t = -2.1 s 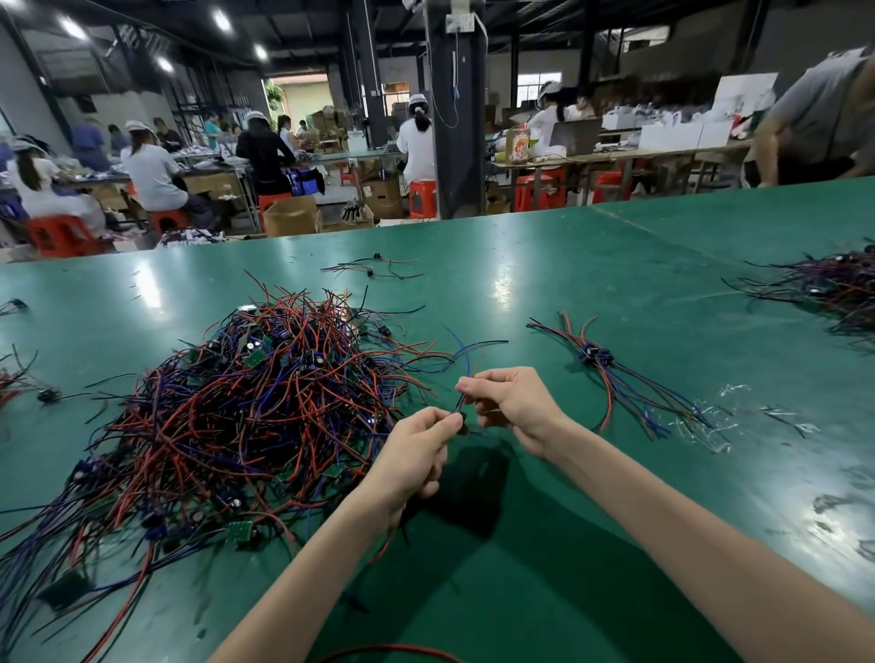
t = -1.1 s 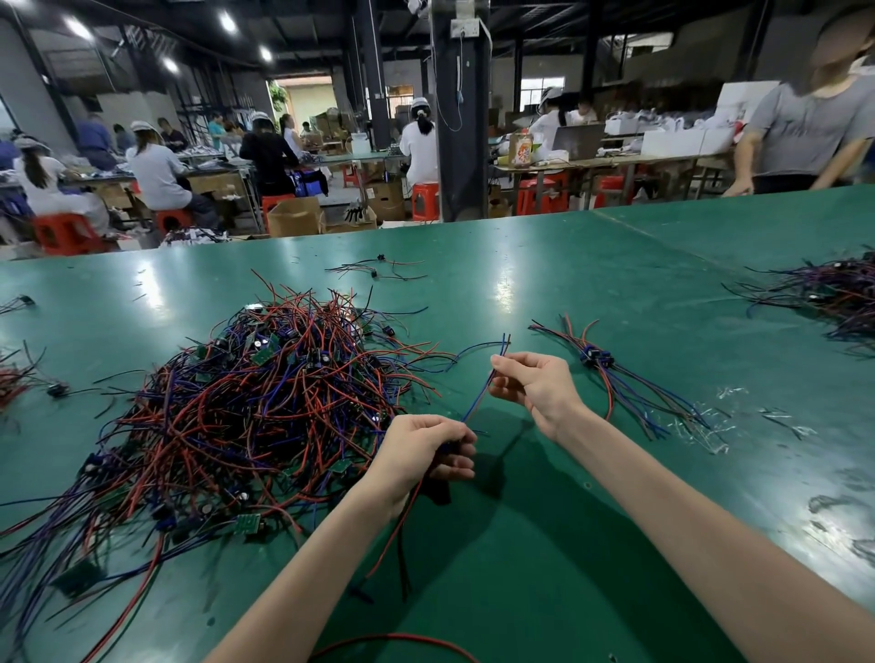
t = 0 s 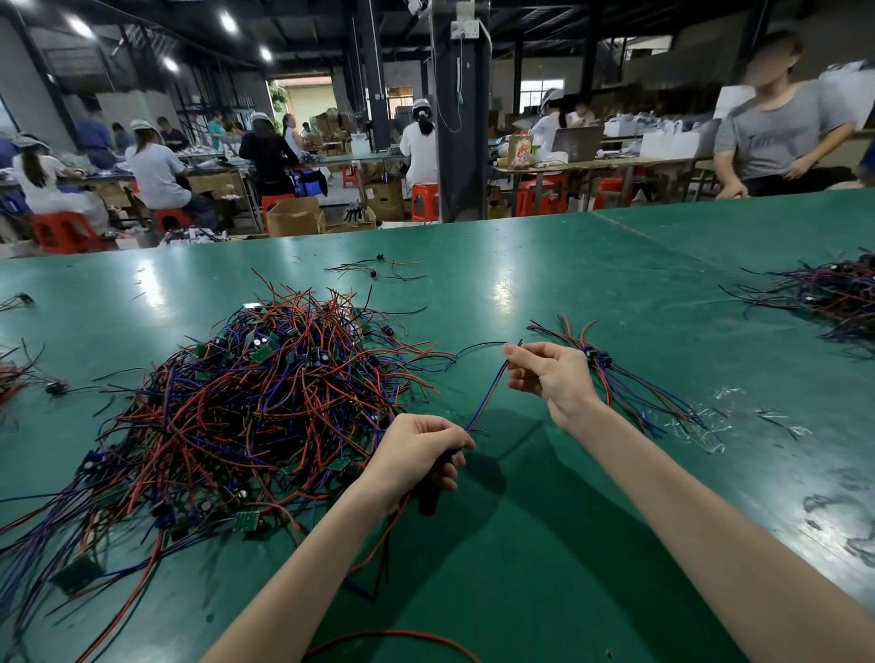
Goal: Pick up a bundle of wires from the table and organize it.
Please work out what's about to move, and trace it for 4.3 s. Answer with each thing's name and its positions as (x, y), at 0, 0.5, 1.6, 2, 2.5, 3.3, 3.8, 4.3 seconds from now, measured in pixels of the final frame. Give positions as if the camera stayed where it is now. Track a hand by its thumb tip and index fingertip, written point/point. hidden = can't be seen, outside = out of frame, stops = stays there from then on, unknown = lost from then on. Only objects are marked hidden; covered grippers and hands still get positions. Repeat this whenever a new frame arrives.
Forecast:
small circuit module with red, black and blue wires: (448, 450) (441, 444) (438, 445) (438, 444) (438, 446) (448, 452) (444, 447) (428, 423)
left hand: (463, 438)/(472, 451) (459, 428)/(468, 440) (459, 428)/(467, 439) (459, 427)/(468, 439) (459, 429)/(467, 441) (468, 438)/(474, 452) (464, 432)/(472, 446) (437, 410)/(447, 413)
right hand: (503, 350)/(512, 356) (516, 353)/(518, 360) (513, 352)/(520, 361) (516, 353)/(522, 361) (515, 349)/(520, 360) (514, 352)/(519, 360) (514, 348)/(519, 360) (452, 377)/(447, 399)

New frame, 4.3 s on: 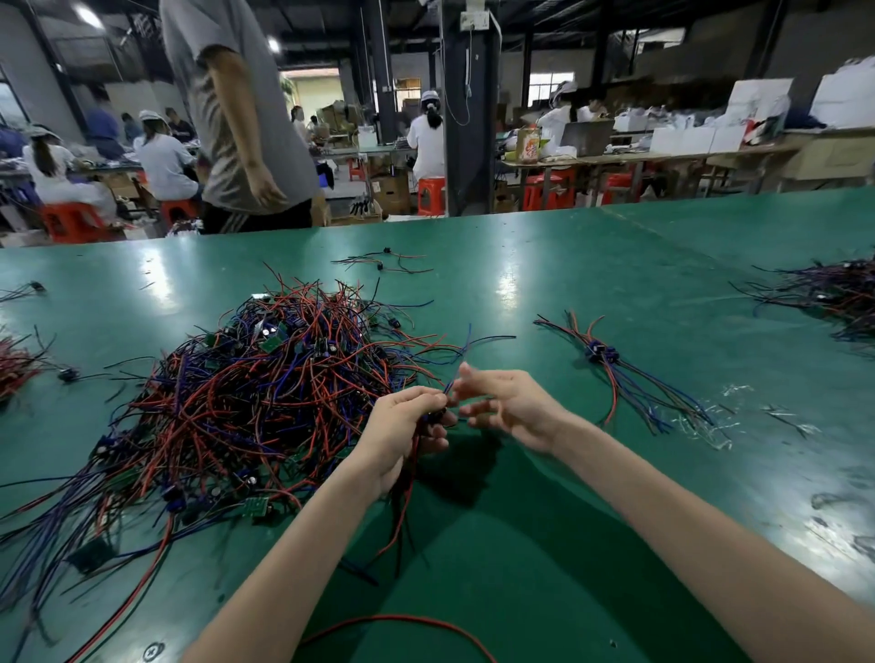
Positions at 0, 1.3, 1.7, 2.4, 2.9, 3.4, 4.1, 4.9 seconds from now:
small circuit module with red, black and blue wires: (435, 414) (453, 405) (454, 393) (463, 383) (470, 377) (495, 360) (512, 352) (495, 365)
left hand: (443, 402)/(453, 404) (454, 407)/(466, 412) (452, 404)/(469, 407) (456, 407)/(471, 414) (456, 407)/(472, 412) (468, 423)/(482, 419) (469, 431)/(473, 426) (498, 449)/(500, 472)
right hand: (459, 368)/(453, 391) (451, 387)/(439, 388) (454, 385)/(452, 371) (455, 392)/(454, 378) (457, 391)/(461, 376) (480, 373)/(485, 357) (494, 362)/(503, 353) (480, 376)/(485, 360)

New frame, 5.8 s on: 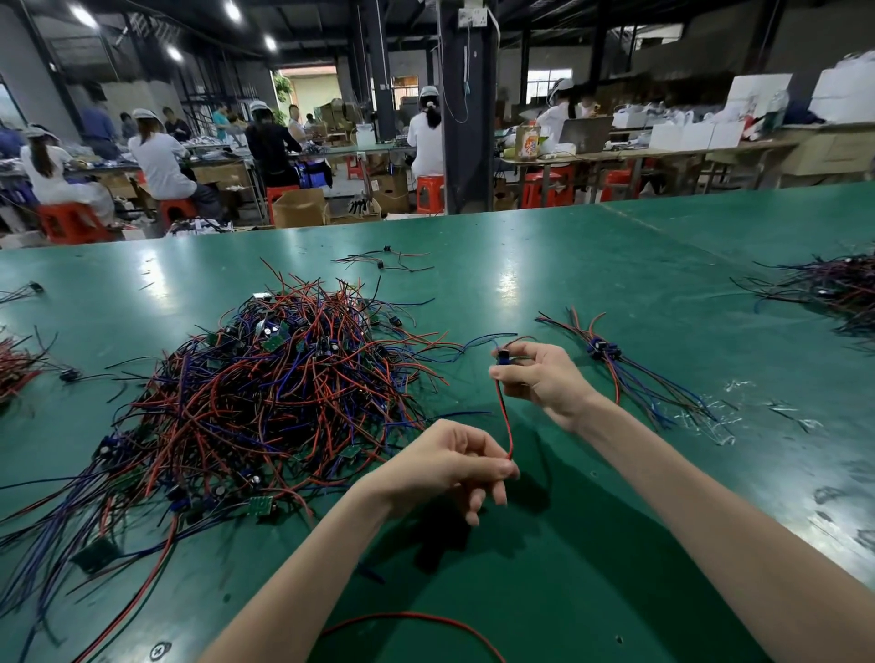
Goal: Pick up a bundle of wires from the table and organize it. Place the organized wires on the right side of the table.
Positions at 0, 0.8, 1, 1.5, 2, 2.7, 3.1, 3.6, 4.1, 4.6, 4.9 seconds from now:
small circuit module with red, black and blue wires: (503, 360) (513, 348) (541, 297) (590, 329) (603, 348) hidden hidden hidden hidden hidden hidden
small circuit module with red, black and blue wires: hidden hidden hidden hidden hidden (398, 369) (408, 342) (407, 347) (425, 365) (462, 375) (469, 393)
left hand: (513, 468)/(509, 476) (516, 463)/(510, 472) (514, 450)/(519, 462) (515, 451)/(523, 462) (511, 447)/(519, 452) (378, 390)/(384, 367) (376, 391)/(374, 369) (403, 378)/(399, 373) (412, 399)/(433, 364) (463, 385)/(475, 400) (467, 407)/(471, 419)
right hand: (487, 372)/(489, 356) (501, 363)/(501, 344) (530, 310)/(527, 291) (590, 345)/(597, 338) (598, 361)/(609, 354) (400, 365)/(414, 363) (441, 330)/(431, 338) (460, 344)/(459, 345) (456, 425)/(453, 412) (465, 356)/(451, 386) (461, 381)/(451, 386)

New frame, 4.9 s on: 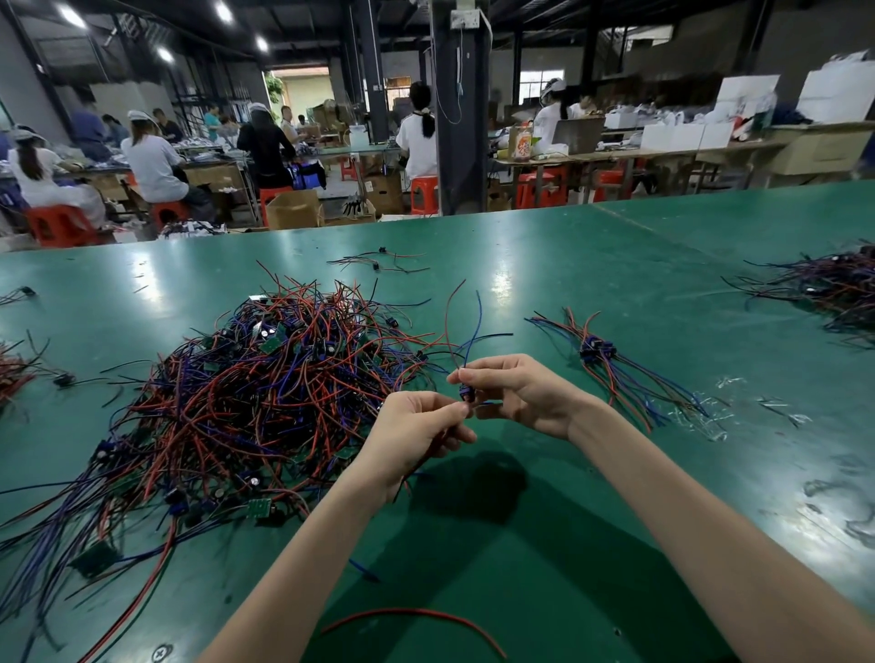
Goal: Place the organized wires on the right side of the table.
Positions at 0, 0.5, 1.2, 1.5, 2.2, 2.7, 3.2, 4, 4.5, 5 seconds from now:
small circuit module with red, black and blue wires: (466, 392) (466, 393) (457, 405) (458, 417) (460, 426) (459, 432) (454, 434) (457, 439) (460, 445) (465, 449)
left hand: (464, 406)/(469, 419) (467, 402)/(473, 406) (450, 398)/(469, 409) (453, 404)/(468, 411) (466, 410)/(457, 416) (466, 415)/(464, 424) (462, 417)/(458, 428) (467, 419)/(460, 429) (473, 433)/(479, 433) (475, 434)/(485, 426)
right hand: (458, 381)/(448, 386) (457, 379)/(451, 375) (443, 382)/(443, 394) (442, 385)/(434, 394) (439, 389)/(435, 394) (489, 358)/(481, 362) (485, 354)/(482, 361) (487, 356)/(499, 360) (503, 342)/(503, 351) (498, 347)/(504, 351)

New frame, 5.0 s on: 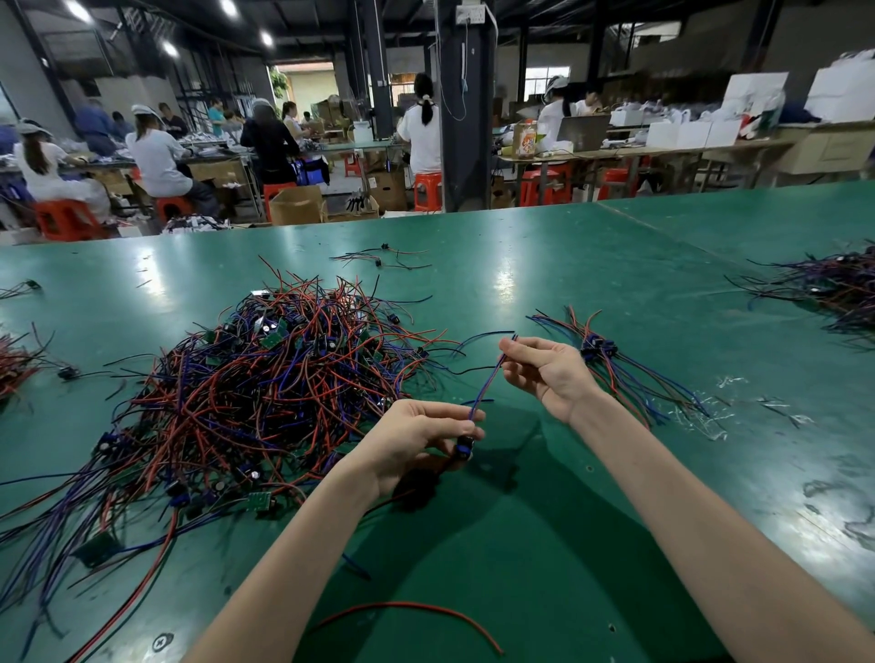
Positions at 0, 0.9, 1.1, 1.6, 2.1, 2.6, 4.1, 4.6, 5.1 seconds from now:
small circuit module with red, black and blue wires: (463, 446) (456, 445) (457, 443) (446, 438) (444, 438) (442, 435) (448, 439) (460, 446) (447, 433)
left hand: (474, 431)/(484, 422) (472, 424)/(479, 429) (474, 422)/(480, 425) (465, 419)/(473, 422) (462, 420)/(473, 424) (461, 416)/(470, 420) (467, 420)/(477, 427) (478, 425)/(488, 434) (462, 410)/(472, 418)
right hand: (498, 344)/(505, 348) (498, 347)/(504, 352) (489, 359)/(497, 366) (504, 345)/(511, 350) (504, 347)/(506, 350) (503, 342)/(507, 352) (507, 343)/(513, 347) (507, 347)/(512, 351) (529, 307)/(492, 350)

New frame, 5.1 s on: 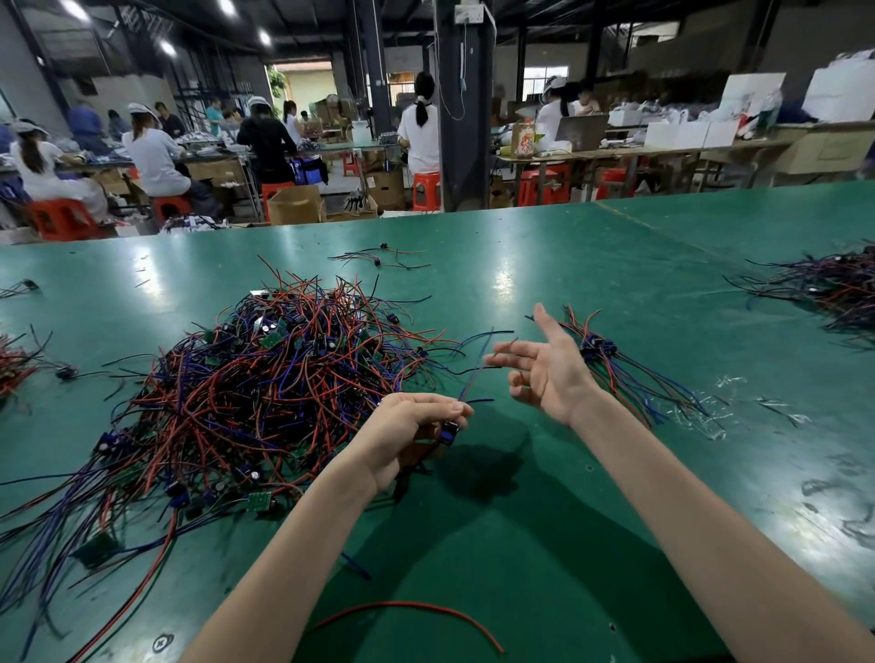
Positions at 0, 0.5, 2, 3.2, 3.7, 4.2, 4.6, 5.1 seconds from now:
small circuit module with red, black and blue wires: (447, 433) (419, 384) (425, 375) (382, 366) (376, 365) (380, 367) (390, 366) (409, 361)
left hand: (462, 410)/(473, 418) (417, 355)/(423, 354) (435, 386)/(427, 355) (378, 363)/(369, 341) (377, 365)/(369, 342) (379, 365)/(371, 343) (390, 366)/(382, 342) (415, 370)/(406, 344)
right hand: (529, 307)/(492, 350) (412, 409)/(403, 403) (430, 403)/(433, 406) (451, 458)/(437, 449) (426, 454)/(413, 440) (433, 463)/(414, 441) (469, 468)/(461, 467) (438, 396)/(436, 410)

